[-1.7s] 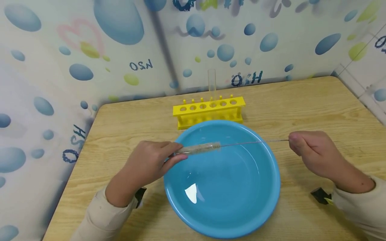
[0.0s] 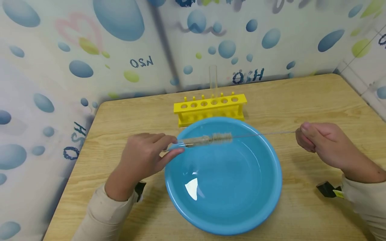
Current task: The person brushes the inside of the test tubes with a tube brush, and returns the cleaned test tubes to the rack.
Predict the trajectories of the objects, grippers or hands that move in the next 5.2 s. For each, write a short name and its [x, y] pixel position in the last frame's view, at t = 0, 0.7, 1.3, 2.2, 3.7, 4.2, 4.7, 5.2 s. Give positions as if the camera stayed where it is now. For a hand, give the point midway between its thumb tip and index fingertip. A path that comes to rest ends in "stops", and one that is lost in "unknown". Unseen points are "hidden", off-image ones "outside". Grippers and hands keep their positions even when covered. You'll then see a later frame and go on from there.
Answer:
wire-handled tube brush: [244, 136] [248, 133] [252, 134] [256, 132] [257, 128] [255, 130] [252, 131] [248, 136]
left hand: [176, 147] [173, 143] [172, 150] [167, 148] [166, 145] [169, 142] [170, 144] [173, 146]
right hand: [305, 137] [307, 134] [312, 134] [315, 131] [316, 131] [316, 131] [312, 135] [305, 138]

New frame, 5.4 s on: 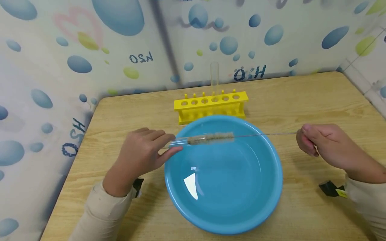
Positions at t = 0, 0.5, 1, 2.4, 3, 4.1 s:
clear glass test tube: [182, 141] [183, 145] [185, 143] [190, 147] [192, 145] [200, 147]
wire-handled tube brush: [247, 136] [245, 138] [244, 137] [236, 143] [233, 142] [226, 146]
left hand: [175, 145] [173, 148] [177, 147] [184, 150] [186, 148] [196, 152]
right hand: [305, 139] [305, 140] [301, 140] [295, 147] [293, 148] [283, 153]

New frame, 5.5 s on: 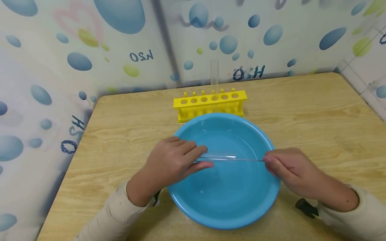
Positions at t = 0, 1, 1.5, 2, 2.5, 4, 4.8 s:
clear glass test tube: [210, 157] [213, 165] [213, 166] [211, 164] [212, 161] [203, 150] [201, 148]
wire-handled tube brush: [216, 159] [215, 167] [212, 167] [212, 166] [214, 163] [221, 153] [223, 151]
left hand: [205, 160] [207, 168] [205, 169] [202, 169] [201, 164] [195, 153] [191, 154]
right hand: [266, 167] [265, 183] [266, 184] [266, 185] [274, 179] [278, 164] [283, 161]

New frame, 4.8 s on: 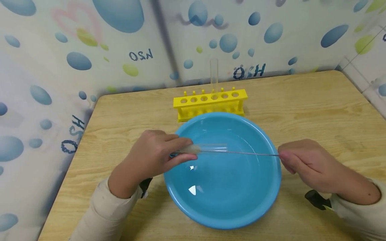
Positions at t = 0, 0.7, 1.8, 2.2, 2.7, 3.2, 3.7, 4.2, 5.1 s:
clear glass test tube: [201, 148] [201, 144] [198, 141] [195, 136] [194, 139] [193, 134] [191, 140] [192, 139] [187, 137]
wire-handled tube brush: [223, 151] [224, 145] [228, 140] [230, 135] [233, 136] [235, 131] [234, 135] [241, 132] [247, 126]
left hand: [191, 154] [190, 147] [187, 147] [184, 141] [182, 147] [181, 141] [178, 147] [188, 142] [182, 141]
right hand: [283, 161] [286, 155] [293, 146] [291, 140] [297, 139] [296, 135] [295, 137] [302, 130] [310, 124]

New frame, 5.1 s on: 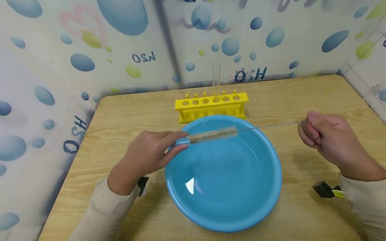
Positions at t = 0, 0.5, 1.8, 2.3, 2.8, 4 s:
clear glass test tube: [189, 139] [187, 136] [183, 134] [181, 133] [183, 134] [184, 136]
wire-handled tube brush: [249, 129] [251, 127] [258, 122] [258, 122] [260, 121] [253, 126]
left hand: [183, 143] [180, 141] [174, 139] [171, 135] [168, 137] [172, 137]
right hand: [311, 127] [309, 126] [319, 122] [318, 120] [322, 120] [314, 124]

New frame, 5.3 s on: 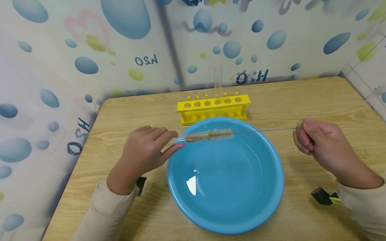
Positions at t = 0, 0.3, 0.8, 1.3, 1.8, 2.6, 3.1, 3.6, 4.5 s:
clear glass test tube: [187, 139] [187, 140] [188, 140] [190, 142] [192, 142] [193, 143] [196, 149] [198, 147] [210, 149]
wire-handled tube brush: [245, 132] [244, 135] [239, 136] [240, 139] [237, 138] [233, 141] [234, 148] [227, 149] [221, 151]
left hand: [177, 141] [177, 143] [179, 142] [182, 145] [183, 143] [185, 143] [189, 153] [190, 145] [204, 149]
right hand: [303, 134] [305, 136] [297, 140] [300, 140] [295, 141] [288, 147] [291, 148] [280, 157] [277, 162]

